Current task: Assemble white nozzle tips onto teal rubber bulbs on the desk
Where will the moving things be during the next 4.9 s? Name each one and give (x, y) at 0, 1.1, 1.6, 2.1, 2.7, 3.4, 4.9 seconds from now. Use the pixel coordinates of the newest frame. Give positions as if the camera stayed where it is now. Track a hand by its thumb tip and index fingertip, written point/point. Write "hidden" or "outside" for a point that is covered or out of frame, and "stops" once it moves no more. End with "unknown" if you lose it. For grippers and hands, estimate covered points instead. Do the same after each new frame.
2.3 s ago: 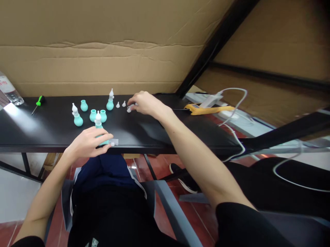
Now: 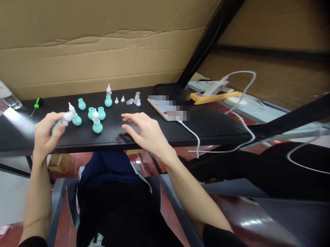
teal rubber bulb: (102, 113) (102, 113) (102, 113) (110, 114) (109, 139) (108, 140) (71, 127)
teal rubber bulb: (91, 113) (91, 113) (91, 113) (91, 113) (91, 113) (91, 113) (101, 107)
white nozzle tip: (69, 116) (48, 112) stops
clear plastic collar: (136, 100) (136, 99) (109, 110) (119, 114) (121, 136) (112, 139) (65, 119)
left hand: (63, 122)/(67, 118) (61, 124)/(55, 116) (51, 121)/(25, 100) (90, 123)/(75, 100) (107, 140)/(118, 130) (106, 138)/(110, 137) (74, 125)/(69, 121)
right hand: (122, 126)/(117, 120) (137, 100)/(133, 99) (110, 108)/(102, 108) (117, 113)/(114, 115) (123, 135)/(121, 134) (107, 145)/(110, 139) (102, 105)/(103, 102)

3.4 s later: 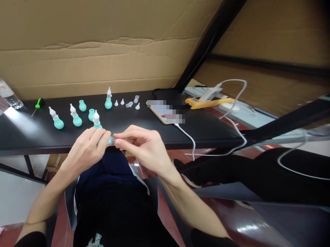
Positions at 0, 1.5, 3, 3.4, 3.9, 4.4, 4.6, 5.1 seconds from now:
teal rubber bulb: (108, 141) (72, 127) hidden (72, 128) stops
teal rubber bulb: (91, 115) (102, 108) (154, 114) (132, 148) (129, 144) (131, 148) stops
clear plastic collar: (112, 140) (66, 120) stops
clear plastic collar: (136, 99) (136, 99) (137, 109) (119, 146) (112, 140) (115, 145) stops
left hand: (106, 139)/(110, 138) (75, 126)/(70, 122) (94, 134)/(101, 125) (110, 145)/(124, 141) (110, 141)/(106, 144) (113, 142)/(114, 151) (111, 143)/(116, 154) (112, 141)/(118, 150)
right hand: (107, 145)/(111, 140) (102, 107)/(104, 104) (136, 110)/(148, 113) (123, 145)/(132, 152) (107, 154)/(125, 130) (104, 156)/(119, 130) (107, 158)/(118, 131) (123, 127)/(119, 131)

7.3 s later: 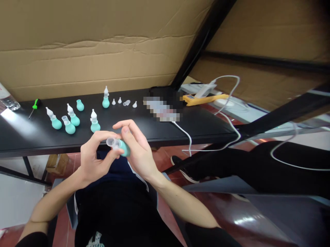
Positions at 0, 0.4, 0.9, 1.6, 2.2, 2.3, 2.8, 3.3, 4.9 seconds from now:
teal rubber bulb: (123, 148) (121, 146) (123, 146) (103, 158) (100, 149) (102, 152) (107, 157) hidden (26, 122)
white nozzle tip: (135, 105) (135, 105) (135, 105) (135, 105) (124, 137) (124, 142) (120, 149) (116, 148) (10, 109)
clear plastic collar: (112, 143) (109, 139) (111, 145) (107, 139) (114, 141) (116, 145) (114, 152) (112, 150) (17, 115)
left hand: (122, 151)/(116, 137) (117, 147)/(118, 138) (117, 148)/(119, 144) (112, 142)/(113, 125) (118, 144)/(119, 141) (120, 148)/(120, 146) (116, 153)/(117, 150) (111, 151)/(114, 149) (31, 110)/(13, 118)
right hand: (120, 123)/(114, 132) (123, 128)/(118, 124) (120, 132)/(119, 114) (136, 98)/(133, 98) (118, 138)/(123, 132) (115, 145)/(122, 142) (110, 153)/(124, 155) (106, 146)/(118, 160) (125, 98)/(122, 97)

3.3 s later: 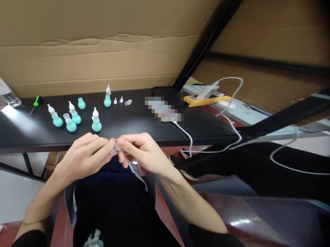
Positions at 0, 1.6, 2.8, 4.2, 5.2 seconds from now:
white nozzle tip: (118, 146) (11, 105) (21, 110) stops
white nozzle tip: (121, 100) (121, 100) (84, 108) hidden (58, 111)
clear plastic collar: (115, 148) (18, 111) (26, 115) stops
left hand: (112, 149)/(115, 147) (32, 106)/(14, 114) (78, 121)/(76, 119) (106, 147)/(124, 133) (63, 115)/(61, 112)
right hand: (108, 144)/(119, 159) (127, 97)/(124, 96) (84, 108)/(79, 113) (111, 141)/(110, 151) (123, 127)/(121, 129)

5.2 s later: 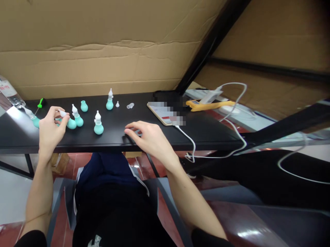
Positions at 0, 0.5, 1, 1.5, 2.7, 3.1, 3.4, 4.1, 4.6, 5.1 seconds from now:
teal rubber bulb: (84, 106) (84, 106) (84, 106) (84, 106) (115, 146) (115, 147) (117, 146) (119, 151) (120, 153) (114, 154)
clear plastic collar: (130, 106) (130, 106) (130, 106) (101, 83) (135, 137) (128, 140) (130, 140) (129, 150) (132, 152) (124, 151)
left hand: (67, 117)/(65, 114) (68, 119)/(67, 117) (63, 116)/(59, 109) (49, 112)/(46, 98) (112, 147)/(119, 145) (118, 146)/(123, 143) (123, 146)/(125, 140) (125, 153)/(127, 149) (128, 156)/(126, 149) (120, 152)/(117, 152)
right hand: (126, 130)/(123, 132) (130, 126)/(128, 129) (132, 108)/(129, 106) (100, 88)/(94, 85) (148, 113)/(136, 135) (138, 132)/(125, 143) (142, 127)/(130, 146) (143, 134)/(132, 153) (143, 133)/(129, 155) (126, 137)/(116, 136)

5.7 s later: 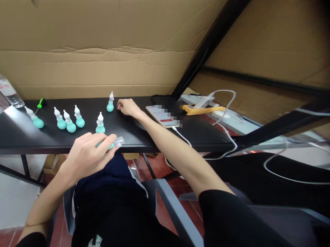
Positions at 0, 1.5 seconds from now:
teal rubber bulb: (107, 145) (116, 153)
white nozzle tip: (119, 107) (135, 146)
clear plastic collar: (119, 142) (123, 149)
left hand: (114, 144)/(113, 140) (120, 148)/(121, 146)
right hand: (120, 108)/(117, 108) (123, 147)/(128, 147)

